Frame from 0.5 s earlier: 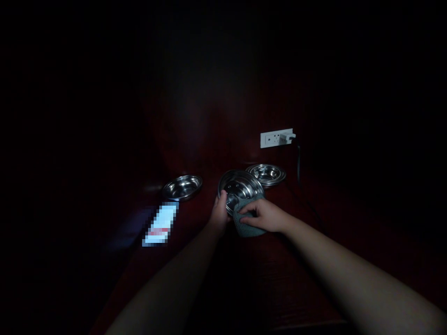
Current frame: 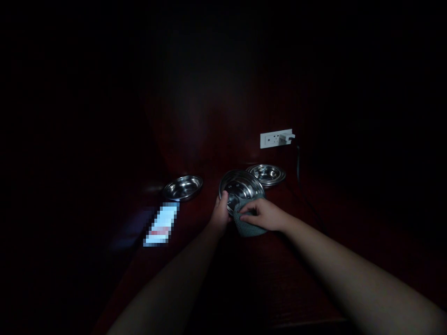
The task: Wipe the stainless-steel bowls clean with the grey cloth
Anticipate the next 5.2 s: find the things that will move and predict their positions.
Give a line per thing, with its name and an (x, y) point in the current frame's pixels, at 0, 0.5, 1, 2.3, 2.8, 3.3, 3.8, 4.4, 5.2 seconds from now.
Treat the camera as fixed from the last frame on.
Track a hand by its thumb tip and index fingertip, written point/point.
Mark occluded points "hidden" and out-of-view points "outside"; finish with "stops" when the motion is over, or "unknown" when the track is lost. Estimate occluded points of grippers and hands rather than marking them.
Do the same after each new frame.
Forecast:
grey cloth: (249, 217) (247, 214) (249, 203) (249, 207) (252, 210) (247, 207) (247, 207) (248, 208) (252, 206)
right hand: (241, 219)/(238, 219) (242, 228)/(237, 218) (245, 218)/(240, 215) (243, 210)/(249, 221) (244, 203)/(248, 216) (244, 213)/(246, 218) (243, 210)/(247, 219) (245, 200)/(246, 210) (246, 207)/(254, 217)

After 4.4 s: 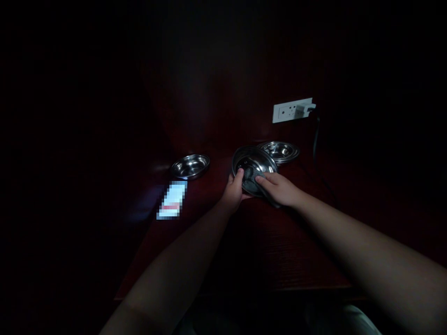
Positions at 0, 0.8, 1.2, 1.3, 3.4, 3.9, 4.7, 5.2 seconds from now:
stainless-steel bowl: (254, 170) (254, 171) (252, 170) (251, 170) (267, 177) (273, 184) (263, 178) (258, 175)
grey cloth: (257, 185) (261, 183) (253, 185) (251, 185) (256, 189) (260, 178) (259, 173) (259, 184)
left hand: (241, 168)/(242, 167) (240, 168)/(241, 168) (234, 167)/(240, 169) (230, 167)/(242, 170) (240, 172)/(248, 173) (254, 177)/(256, 174) (251, 181)/(249, 174) (245, 171)/(245, 170)
right hand: (254, 177)/(255, 187) (255, 184)/(262, 194) (249, 187)/(249, 197) (249, 190)/(246, 198) (249, 191)/(247, 187) (261, 175)/(250, 170) (261, 181)/(260, 170) (269, 189)/(264, 189)

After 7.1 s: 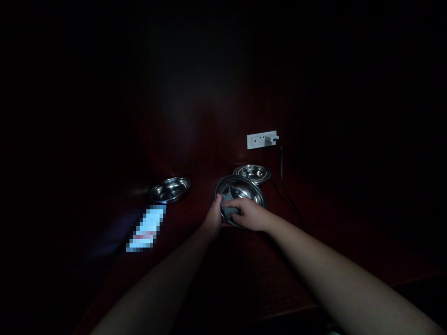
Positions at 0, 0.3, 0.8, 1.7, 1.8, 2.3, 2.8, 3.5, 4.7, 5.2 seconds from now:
left hand: (219, 194)/(229, 196) (220, 193)/(230, 195) (221, 194)/(228, 195) (223, 195)/(227, 195) (223, 194)/(227, 195) (221, 194)/(227, 196) (222, 194)/(227, 195) (221, 193)/(227, 194) (217, 193)/(221, 193) (217, 193)/(221, 193)
right hand: (234, 217)/(217, 213) (233, 216)/(217, 211) (233, 211)/(224, 199) (244, 206)/(237, 204) (244, 207)/(238, 203) (243, 207)/(243, 204) (239, 211)/(239, 213) (239, 213)/(224, 207) (236, 217)/(226, 216) (238, 218)/(235, 222)

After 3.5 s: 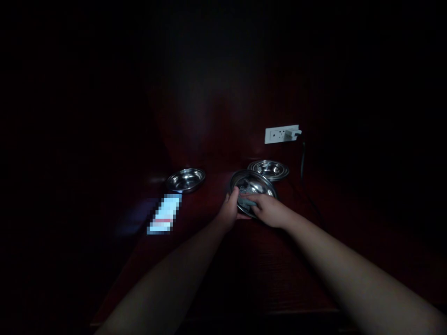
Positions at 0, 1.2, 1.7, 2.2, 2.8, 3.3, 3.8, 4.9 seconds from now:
right hand: (253, 208)/(238, 201) (251, 211)/(240, 209) (253, 213)/(249, 216) (255, 208)/(254, 212) (252, 208)/(252, 211) (245, 213)/(245, 215) (244, 217)/(246, 216) (242, 213)/(244, 215)

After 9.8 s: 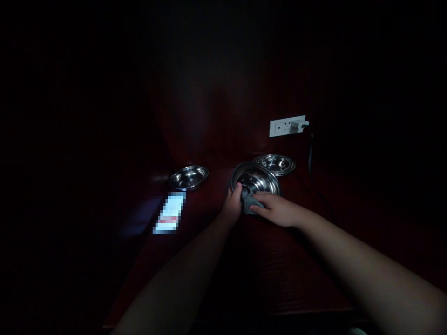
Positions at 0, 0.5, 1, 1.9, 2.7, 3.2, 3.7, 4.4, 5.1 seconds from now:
stainless-steel bowl: (256, 187) (255, 187) (255, 187) (255, 187) (254, 188) (260, 191) (265, 194) (259, 192) (258, 190)
grey cloth: (250, 202) (250, 201) (250, 201) (252, 199) (249, 201) (247, 203) (256, 186) (258, 191) (254, 195)
right hand: (250, 208)/(251, 211) (250, 207)/(250, 211) (250, 207)/(251, 210) (253, 205)/(255, 206) (252, 207)/(254, 213) (253, 207)/(240, 207) (262, 196)/(249, 181) (265, 197)/(258, 188) (261, 200)/(252, 200)

